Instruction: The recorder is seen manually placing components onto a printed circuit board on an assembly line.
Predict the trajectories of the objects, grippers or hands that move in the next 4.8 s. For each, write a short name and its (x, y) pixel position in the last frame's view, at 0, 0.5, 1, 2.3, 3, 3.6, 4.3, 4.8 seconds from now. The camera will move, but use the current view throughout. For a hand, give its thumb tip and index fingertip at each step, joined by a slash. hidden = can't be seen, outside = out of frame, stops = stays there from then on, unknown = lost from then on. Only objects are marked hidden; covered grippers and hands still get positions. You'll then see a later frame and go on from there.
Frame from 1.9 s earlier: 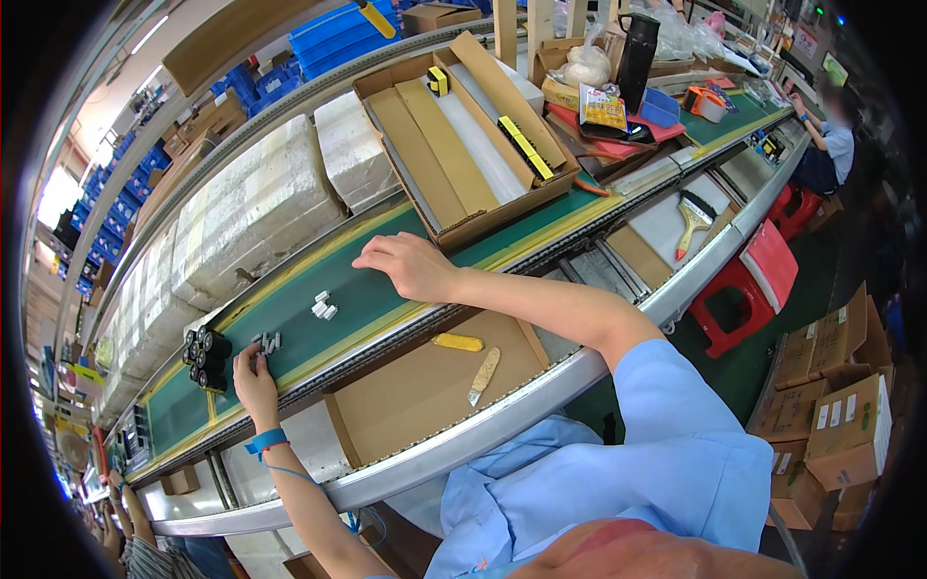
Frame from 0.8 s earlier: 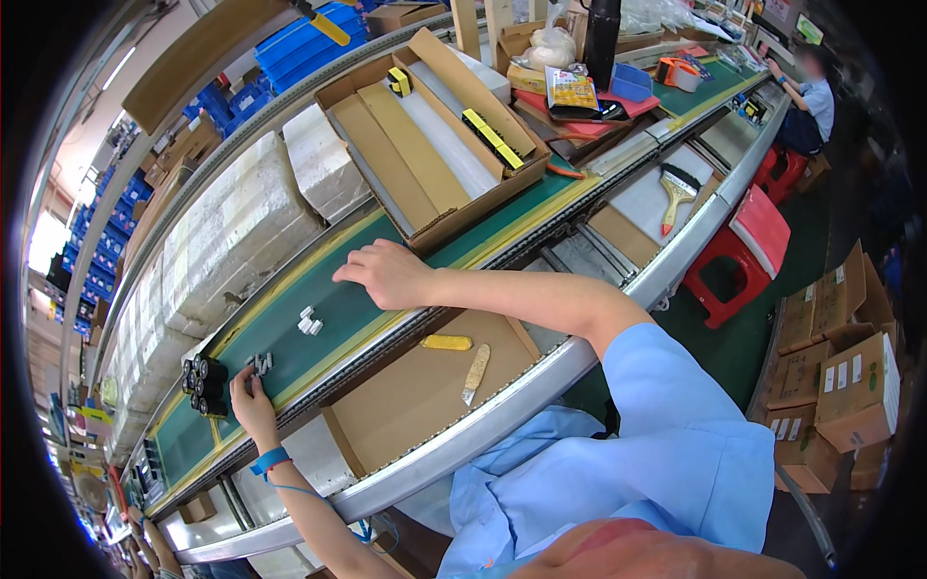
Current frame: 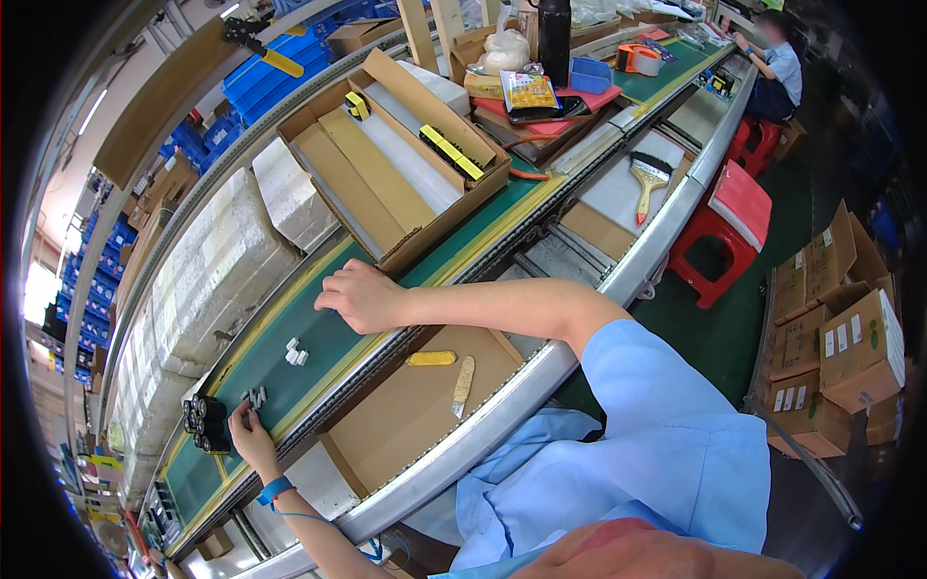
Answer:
blue disc capacitor: hidden (334, 314) (334, 314) (334, 314) (344, 320) (347, 318) (349, 312) (351, 308)
right hand: (343, 310)/(325, 310) (343, 309)/(323, 305) (341, 306)/(316, 296) (341, 316)/(324, 311) (350, 321)/(337, 316) (353, 319)/(345, 310) stops

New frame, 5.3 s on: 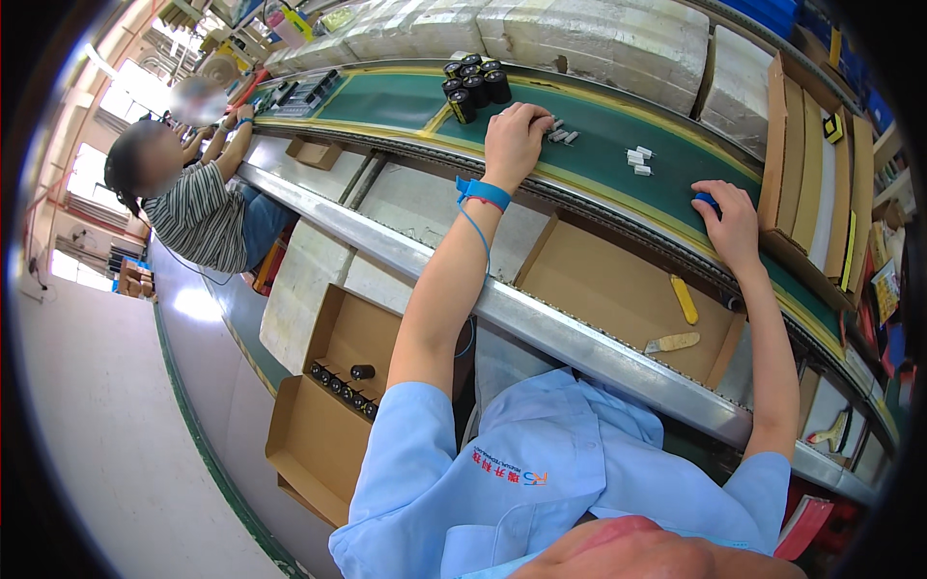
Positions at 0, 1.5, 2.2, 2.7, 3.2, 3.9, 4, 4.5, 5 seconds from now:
left hand: (548, 120)/(545, 121) (543, 124)/(537, 119) (546, 136)/(547, 125) (532, 139)/(535, 126) (532, 144)/(532, 137) (511, 138)/(507, 135) (506, 137)/(502, 133) (499, 126)/(493, 122) (499, 114)/(493, 114)
right hand: (699, 203)/(699, 189) (698, 201)/(698, 191) (698, 202)/(698, 193) (684, 200)/(685, 192) (751, 195)/(750, 181) (866, 339)/(887, 320) (865, 339)/(887, 319) (864, 355)/(885, 333) (888, 364)/(895, 365)

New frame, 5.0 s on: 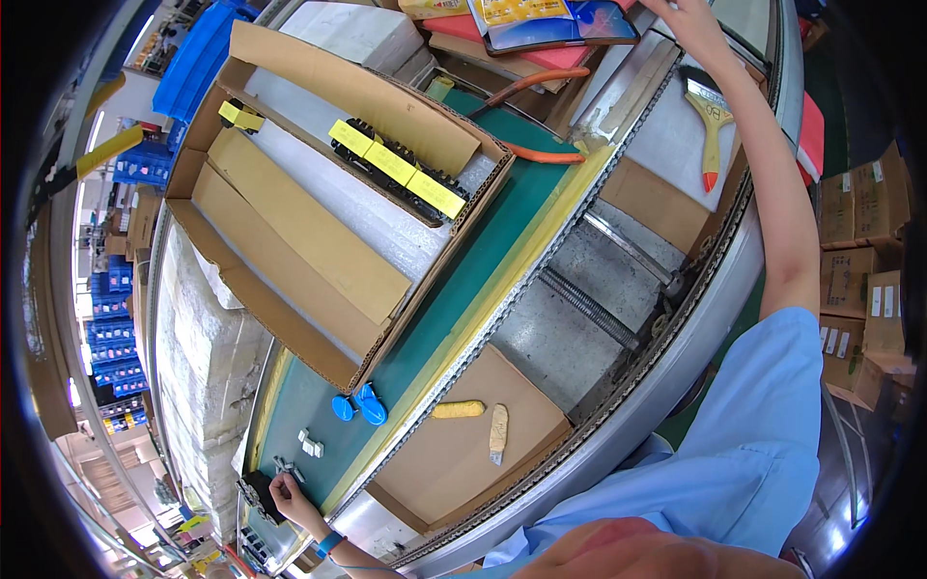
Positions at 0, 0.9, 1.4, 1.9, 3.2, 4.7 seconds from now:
blue disc capacitor: (343, 408) (343, 408) (343, 408) hidden (341, 340) (333, 388)
left hand: (285, 474)/(285, 474) (292, 464)/(287, 462) (294, 450)/(292, 450) (294, 446)/(285, 442) (298, 453)/(285, 448) (299, 455)/(288, 450)
right hand: outside (660, 4)/outside (402, 381)/(356, 395) (338, 347)/(317, 330) (342, 343)/(322, 324) (334, 382)/(315, 379)

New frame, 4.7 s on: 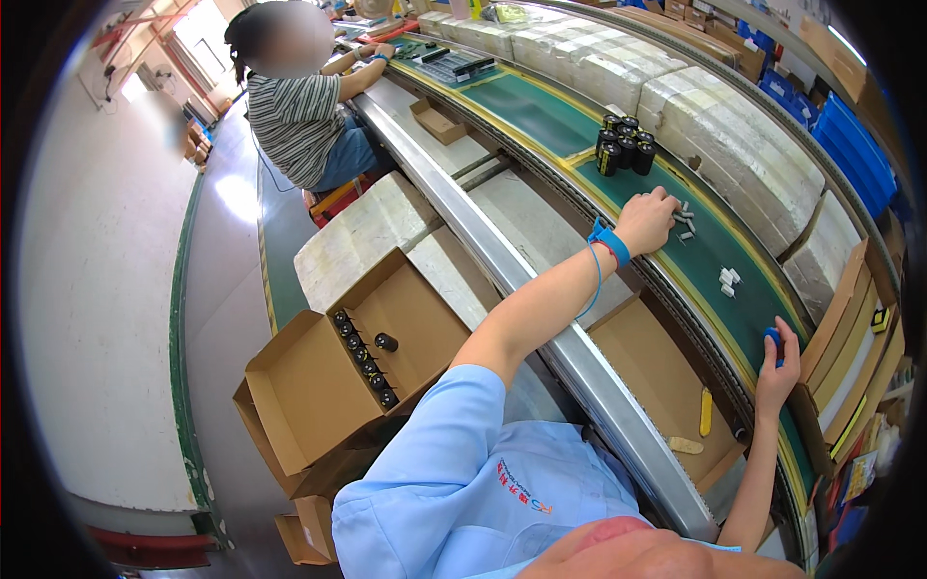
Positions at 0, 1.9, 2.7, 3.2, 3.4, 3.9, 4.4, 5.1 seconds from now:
blue disc capacitor: (773, 337) (759, 334) stops
right hand: (772, 336)/(777, 321) (762, 342)/(777, 318) (757, 343)/(774, 314) (763, 343)/(786, 314) (765, 342)/(786, 315) (758, 345)/(776, 315) (752, 345)/(766, 316) (762, 344)/(781, 315)

